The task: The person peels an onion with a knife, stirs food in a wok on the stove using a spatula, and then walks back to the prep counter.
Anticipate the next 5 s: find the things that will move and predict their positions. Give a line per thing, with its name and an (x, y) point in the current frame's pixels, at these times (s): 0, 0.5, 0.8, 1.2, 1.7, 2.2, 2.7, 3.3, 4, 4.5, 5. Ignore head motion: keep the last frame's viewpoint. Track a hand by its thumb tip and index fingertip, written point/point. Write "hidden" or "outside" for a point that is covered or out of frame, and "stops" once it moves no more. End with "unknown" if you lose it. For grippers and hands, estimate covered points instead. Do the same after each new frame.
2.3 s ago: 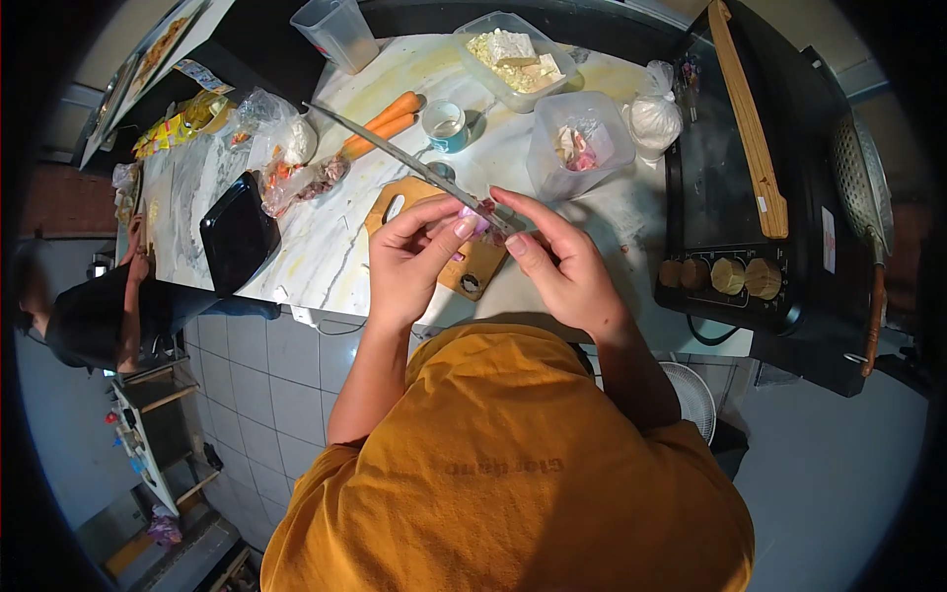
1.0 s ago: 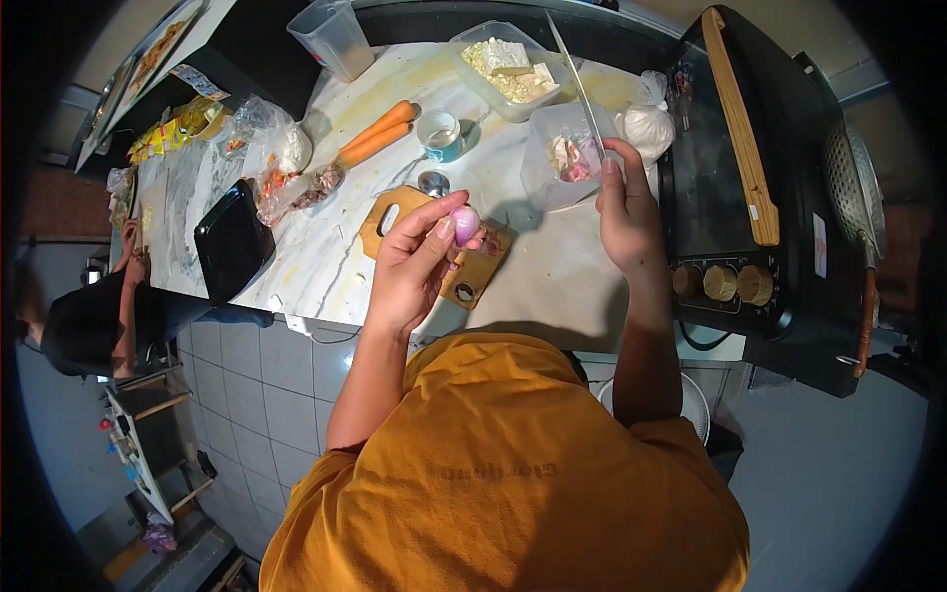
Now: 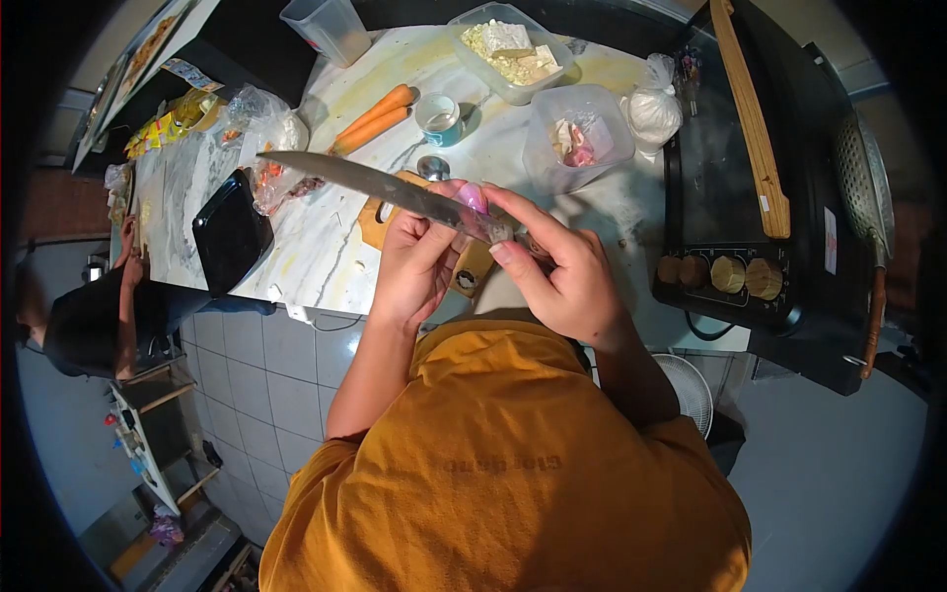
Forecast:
long kitchen knife: (414, 198) (414, 202) (411, 205) (413, 193) (455, 139) (406, 193) (403, 186) (406, 181) (424, 141) (568, 82) (574, 90)
small purple onion: (472, 198) (469, 202) (470, 203) (470, 207) (474, 214) (472, 212) hidden hidden (473, 221) (467, 209) (461, 203)
left hand: (454, 216)/(463, 186) (453, 222)/(451, 187) (456, 227)/(454, 190) (458, 225)/(460, 194) (466, 237)/(452, 204) (462, 238)/(449, 203) (462, 235)/(449, 202) (458, 233)/(448, 204) (448, 231)/(461, 196) (442, 215)/(458, 183) (444, 212)/(456, 182)
right hand: (503, 249)/(495, 193) (505, 256)/(492, 195) (507, 256)/(491, 199) (505, 249)/(495, 200) (531, 240)/(503, 207) (505, 263)/(494, 206) (504, 255)/(495, 204) (501, 255)/(494, 203) (516, 234)/(504, 197) (607, 142)/(602, 127) (609, 151)/(609, 136)

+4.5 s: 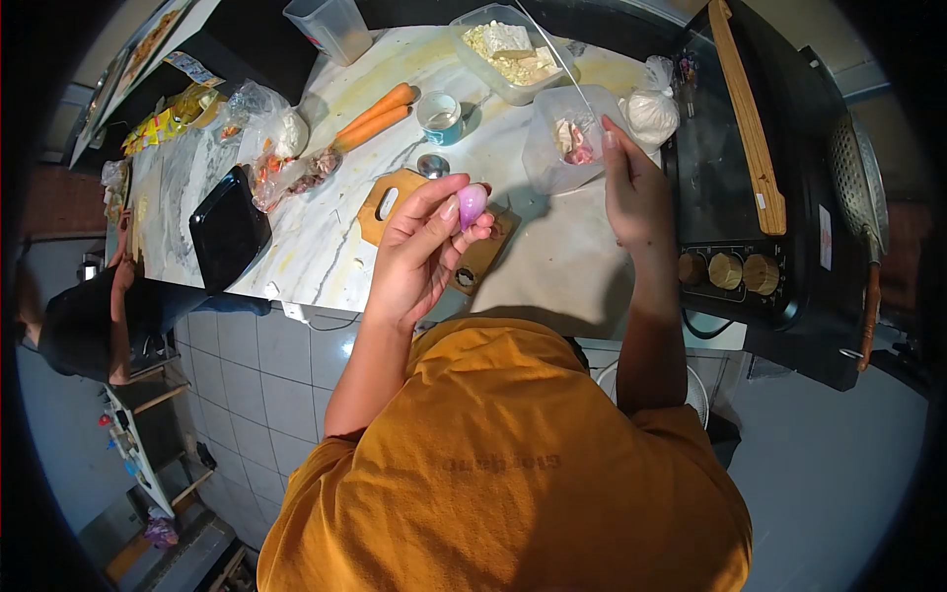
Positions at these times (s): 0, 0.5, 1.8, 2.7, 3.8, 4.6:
long kitchen knife: (571, 81) (577, 90) (514, 184) (662, 173) (672, 198) (653, 202)
small purple onion: (471, 204) (465, 198) hidden hidden (444, 239) (444, 239)
left hand: (448, 208)/(464, 177) (450, 205)/(462, 177) (465, 236)/(459, 221) (570, 130)/(561, 118) (549, 108)/(538, 102) (529, 237)/(524, 222)
right hand: (609, 139)/(604, 126) (611, 149)/(610, 135) (541, 245)/(583, 193) (652, 242)/(686, 215) (657, 259)/(688, 239) (645, 263)/(675, 239)

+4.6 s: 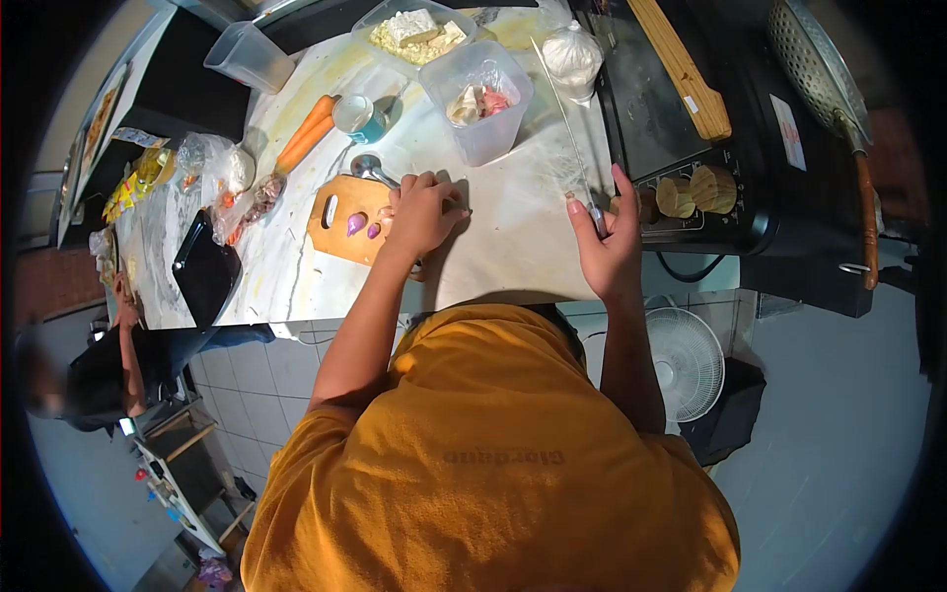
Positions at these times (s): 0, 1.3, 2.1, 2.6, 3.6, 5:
long kitchen knife: (571, 141) (577, 146) (537, 177) (527, 164) hidden hidden
left hand: (462, 211)/(455, 198) (425, 116)/(421, 111) (373, 172)/(361, 179) (341, 194)/(350, 197) (579, 569)/(583, 568) outside
right hand: (576, 208)/(611, 175) (570, 213)/(611, 173) (540, 227)/(568, 185) (536, 212)/(560, 173) (526, 591)/(520, 589) (245, 577)/(246, 573)

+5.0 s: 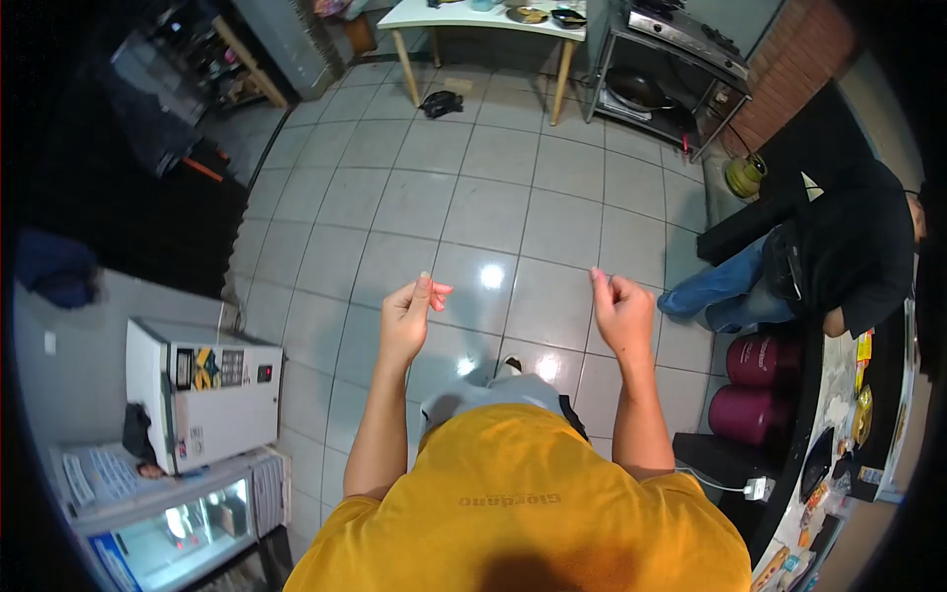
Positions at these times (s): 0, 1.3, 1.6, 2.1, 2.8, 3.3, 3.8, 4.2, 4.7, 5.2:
slotted metal spatula: hidden (670, 2) (670, 2) outside outside outside outside stops
left hand: (431, 278)/(445, 287) outside/(637, 1) outside outside outside stops
right hand: (598, 274)/(617, 304) (706, 20)/(708, 23) (691, 6)/(696, 8) outside outside outside outside stops

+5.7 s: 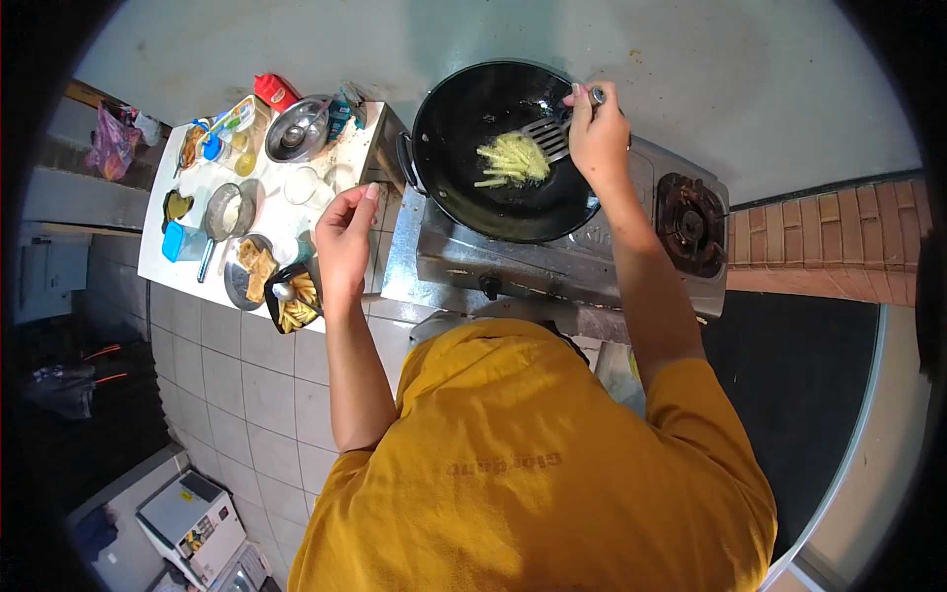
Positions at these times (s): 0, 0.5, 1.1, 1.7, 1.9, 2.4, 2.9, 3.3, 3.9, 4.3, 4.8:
slotted metal spatula: (565, 123) (530, 130) (571, 108) (558, 126) (580, 112) (545, 139) (533, 139) (531, 139) (524, 175) (528, 181) (518, 183)
bunch of potato strips: (513, 158) (498, 168) (509, 156) (510, 162) (519, 158) (496, 172) (488, 173) (487, 173) (487, 181) (485, 187) (487, 179)
right hand: (577, 89)/(586, 92) (534, 114)/(543, 109) (583, 94)/(588, 93) (571, 112)/(576, 111) (598, 94)/(603, 94) (578, 88)/(577, 97) (574, 92)/(569, 99) (570, 95)/(565, 101) (544, 187)/(551, 178) (544, 201)/(554, 192) (548, 195)/(554, 187)

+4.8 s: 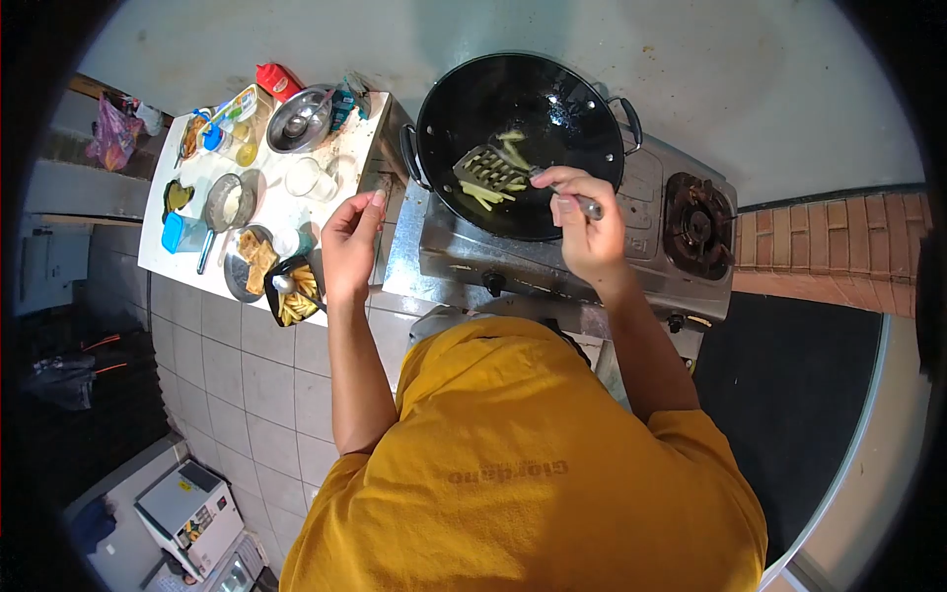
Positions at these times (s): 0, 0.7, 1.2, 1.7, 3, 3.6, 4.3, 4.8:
slotted metal spatula: (527, 181) (529, 178) (565, 104) (522, 134) (564, 134) (550, 116) (582, 118) (582, 152)
bunch of potato strips: (494, 175) (510, 157) (517, 158) (515, 165) (510, 145) (497, 134) (526, 151) (537, 160)
left hand: (379, 197)/(385, 199) (379, 199)/(382, 200) (384, 201)/(390, 203) (385, 204)/(388, 206) (403, 146)/(401, 165) (409, 146)/(399, 166) (402, 146)/(402, 164) (396, 171)/(397, 187)
right hand: (558, 193)/(565, 186) (561, 193)/(566, 187) (585, 95)/(582, 93) (554, 118)/(553, 116) (579, 139)/(579, 134) (573, 129)/(575, 122) (607, 119)/(606, 114) (613, 152)/(609, 145)

